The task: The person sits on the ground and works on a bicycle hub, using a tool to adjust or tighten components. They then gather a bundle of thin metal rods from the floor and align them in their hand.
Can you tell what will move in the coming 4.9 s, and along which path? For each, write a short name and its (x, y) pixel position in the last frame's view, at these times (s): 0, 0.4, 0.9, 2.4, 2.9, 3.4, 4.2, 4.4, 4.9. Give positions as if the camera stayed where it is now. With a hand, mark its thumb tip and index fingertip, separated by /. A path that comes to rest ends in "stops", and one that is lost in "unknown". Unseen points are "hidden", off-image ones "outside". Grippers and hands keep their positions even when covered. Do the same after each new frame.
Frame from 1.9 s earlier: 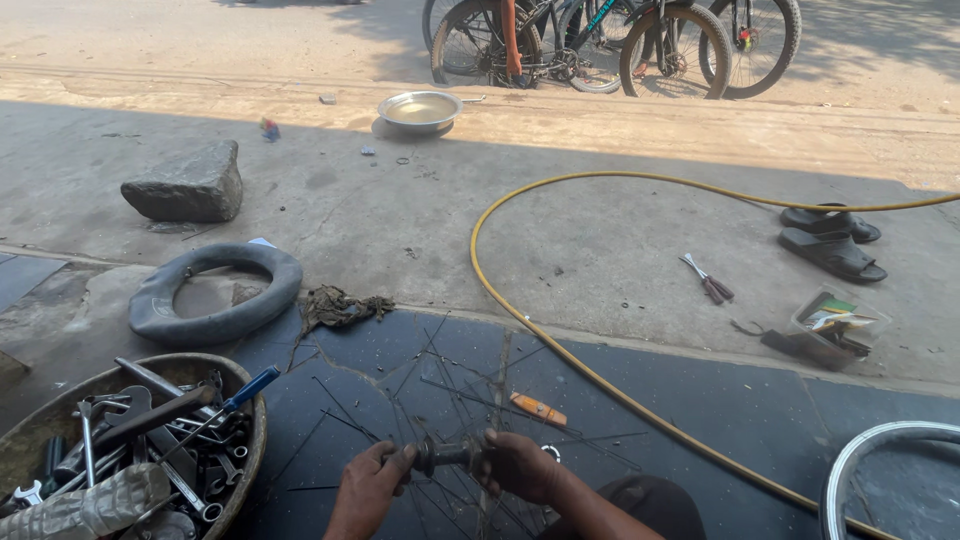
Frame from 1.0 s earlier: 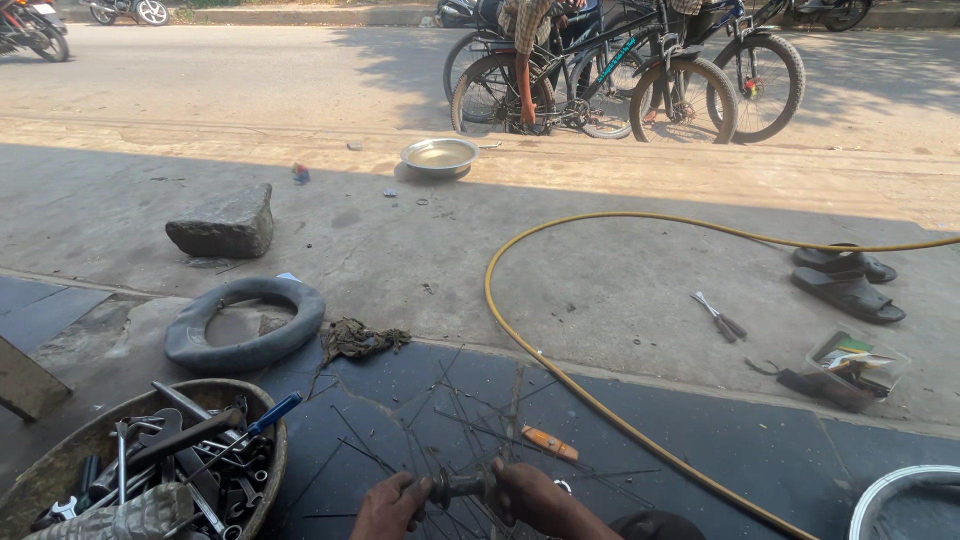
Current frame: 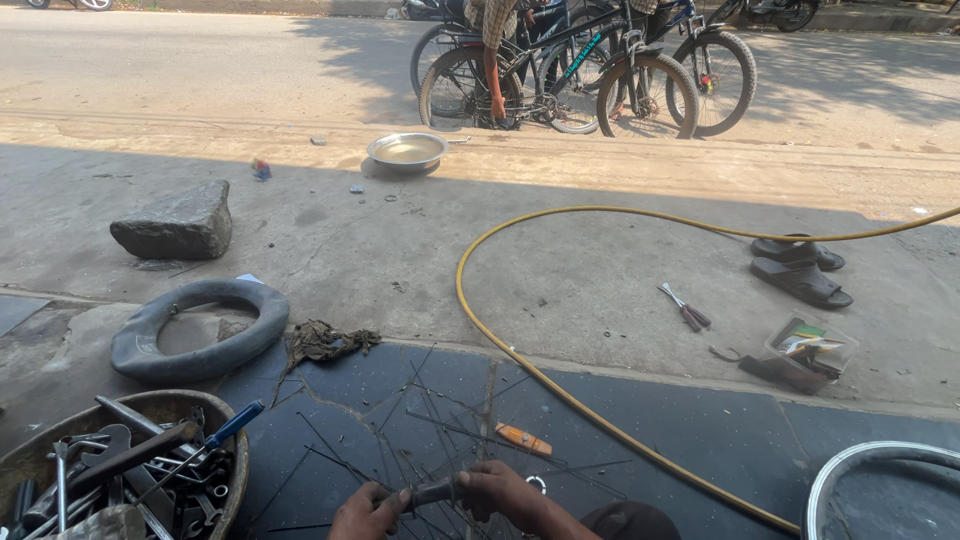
black bicycle hub: (432, 492) (433, 493) (436, 496) (438, 497) (433, 501) (431, 500) (438, 518) (437, 520) (434, 539)
left hand: (404, 484)/(395, 504) (399, 490)/(401, 488) (398, 492)/(395, 492) (396, 506)/(394, 503) (366, 497)/(353, 482) (412, 524)/(405, 494) outside/(397, 520) outside/(397, 527) outside
right hand: (463, 473)/(460, 494) (465, 467)/(464, 491) (463, 477)/(459, 483) (460, 485)/(465, 480) (457, 488)/(463, 479) (457, 486)/(462, 477) (459, 479)/(465, 496) (457, 485)/(464, 500) (452, 508)/(461, 520)

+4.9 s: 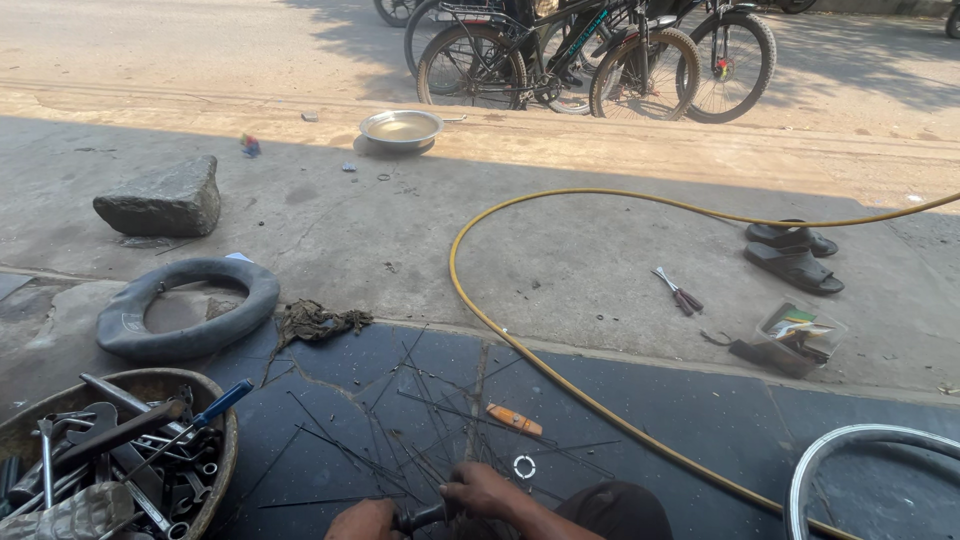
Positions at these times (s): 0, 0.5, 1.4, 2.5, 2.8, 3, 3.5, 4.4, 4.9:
black bicycle hub: (425, 516) (427, 525) (429, 529) (429, 530) (433, 527) (429, 524) (433, 517) (441, 504) (446, 501)
left hand: outside/(385, 524) (385, 530)/(387, 527) (393, 530)/(394, 520) (315, 455)/(308, 471) (397, 537)/(388, 517) outside/(391, 524) (413, 524)/(404, 509) (415, 518)/(406, 496) (418, 516)/(408, 496)
right hand: (443, 486)/(451, 497) (443, 495)/(452, 498) (444, 507)/(453, 504) (455, 536)/(456, 511) (459, 532)/(460, 510) (461, 522)/(463, 503) (496, 362)/(505, 362) (517, 143)/(526, 160) (509, 156)/(514, 175)

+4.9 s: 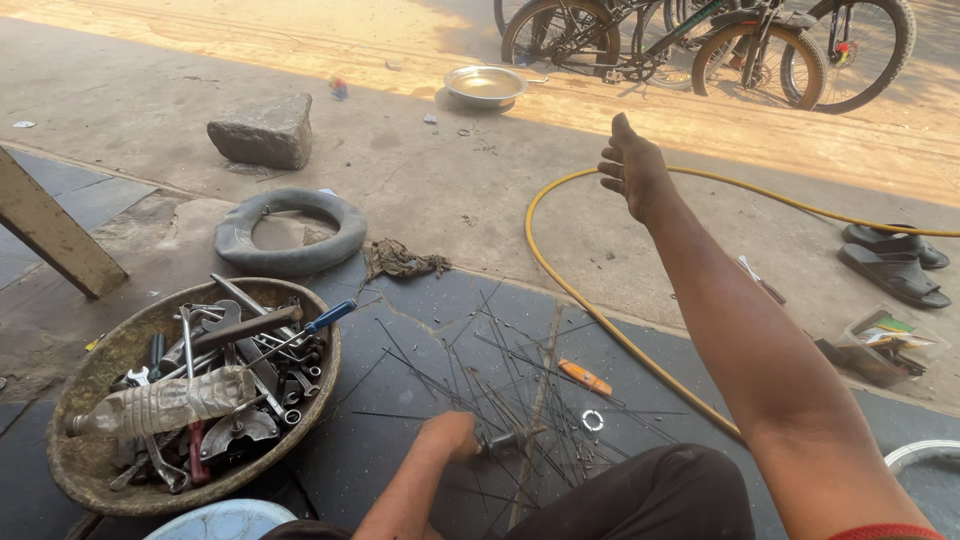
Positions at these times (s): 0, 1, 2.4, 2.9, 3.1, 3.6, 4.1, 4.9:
black bicycle hub: (502, 442) (493, 453) (502, 448) (502, 449) (499, 451) (510, 443) (495, 412) (523, 414)
left hand: (476, 451)/(467, 432) (466, 477)/(457, 463) (460, 454)/(461, 449) (458, 453)/(461, 447) (456, 453)/(460, 448) (496, 458)/(476, 448) (484, 414)/(470, 432) (509, 396)/(495, 405)
right hand: (621, 117)/(616, 139) (550, 379)/(550, 378) (562, 397)/(566, 398) (594, 372)/(600, 376) (588, 383)/(601, 388) (558, 403)/(566, 401) (555, 396)/(562, 394) (549, 422)/(545, 427)

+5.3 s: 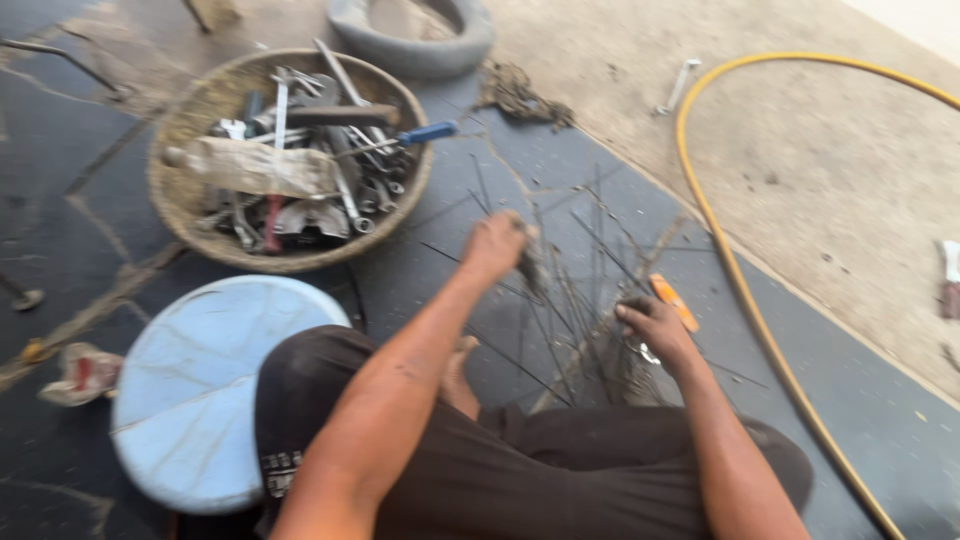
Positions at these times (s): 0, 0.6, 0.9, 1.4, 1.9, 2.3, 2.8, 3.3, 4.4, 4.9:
black bicycle hub: (530, 270) hidden hidden hidden (477, 262) (477, 285) (456, 297) (462, 288) (484, 273) (484, 273)
bundle of thin metal spokes: (578, 307) (567, 305) (553, 294) (569, 283) (578, 280) (577, 281) (586, 285) (584, 292) (612, 276) (647, 266)
left hand: (538, 228)/(526, 224) (489, 193)/(473, 197) (494, 183)/(480, 185) (498, 183)/(483, 187) (487, 214)/(469, 222) (469, 233)/(464, 254) (441, 252)/(421, 254) (453, 243)/(431, 236) (497, 267)/(480, 234) (550, 319)/(557, 274)
right hand: (619, 307)/(618, 305) (581, 343)/(595, 314) (533, 382)/(546, 323) (586, 327)/(600, 314) (566, 331)/(605, 295) (582, 321)/(586, 302) (569, 321)/(588, 307) (578, 325)/(586, 314) (574, 299)/(583, 300) (580, 288)/(587, 294)

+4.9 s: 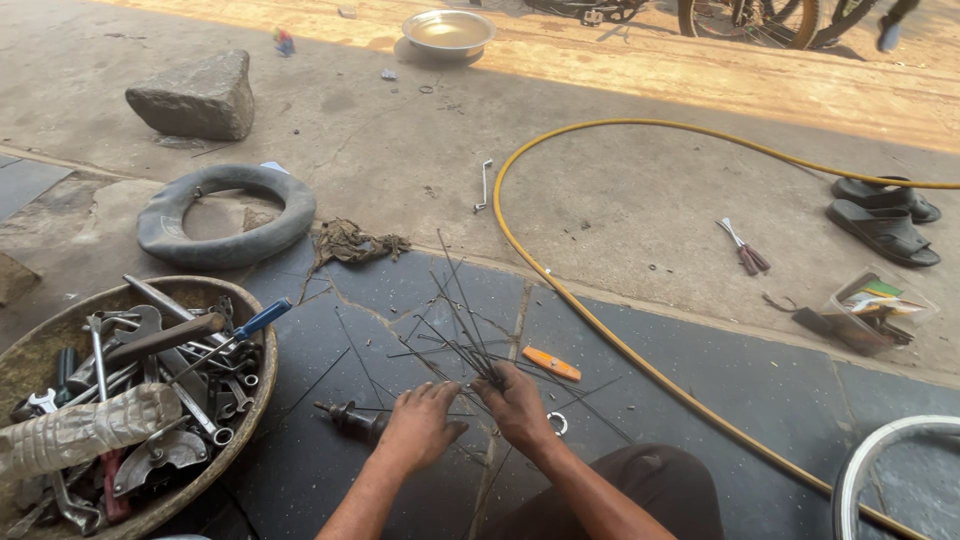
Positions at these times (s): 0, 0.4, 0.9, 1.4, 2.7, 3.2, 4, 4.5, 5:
bundle of thin metal spokes: (483, 364) (514, 370) (483, 373) (445, 392) (457, 390) (457, 381) (299, 377) (290, 357) (291, 362)
left hand: (464, 426)/(453, 378) (484, 405)/(485, 406) (486, 417)/(483, 393) (479, 393)/(483, 380) (467, 362)/(477, 365) (472, 365)/(483, 363) (230, 320)/(257, 311) (234, 308)/(262, 299) (230, 312)/(261, 301)
right hand: (475, 384)/(485, 385) (501, 373)/(493, 371) (475, 387)/(481, 390) (453, 422)/(455, 408) (478, 430)/(467, 400) (493, 418)/(488, 397) (490, 322)/(476, 300) (477, 299)/(471, 298) (499, 312)/(508, 304)

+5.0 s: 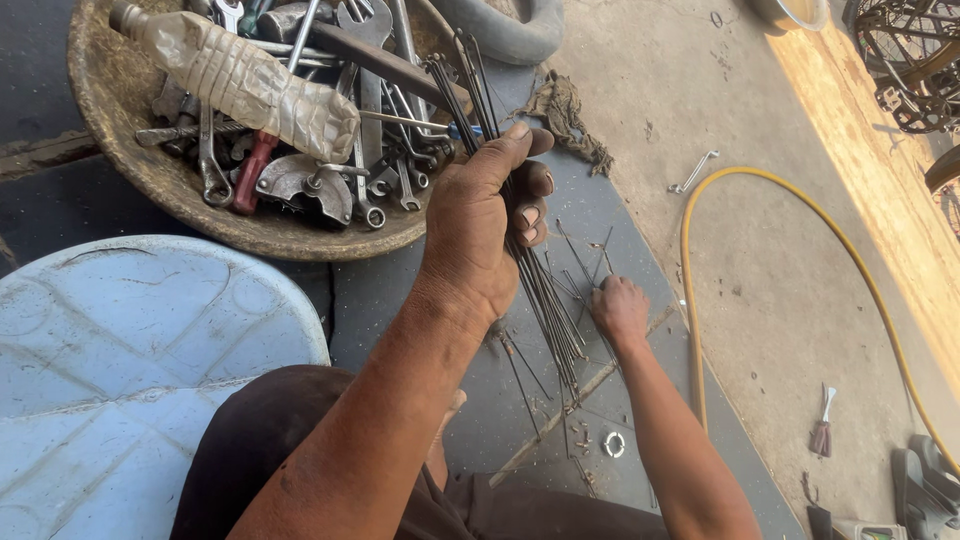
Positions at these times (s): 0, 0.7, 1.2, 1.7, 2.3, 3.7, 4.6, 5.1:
bundle of thin metal spokes: (518, 233) (518, 232) (519, 239) (520, 234) (479, 244) (437, 226) (482, 269) (572, 361)
left hand: (516, 131)/(543, 146) (517, 129)/(542, 142) (522, 132)/(546, 148) (526, 134)/(553, 150) (478, 147)/(498, 162) (441, 142)/(464, 157) (515, 208)/(523, 221) (560, 372)/(552, 356)
right hand: (595, 289)/(604, 288) (579, 314)/(590, 308) (578, 330)/(586, 329) (594, 358)/(598, 355) (533, 357)/(546, 357) (511, 369)/(528, 366) (570, 349)/(569, 345) (597, 354)/(587, 352)

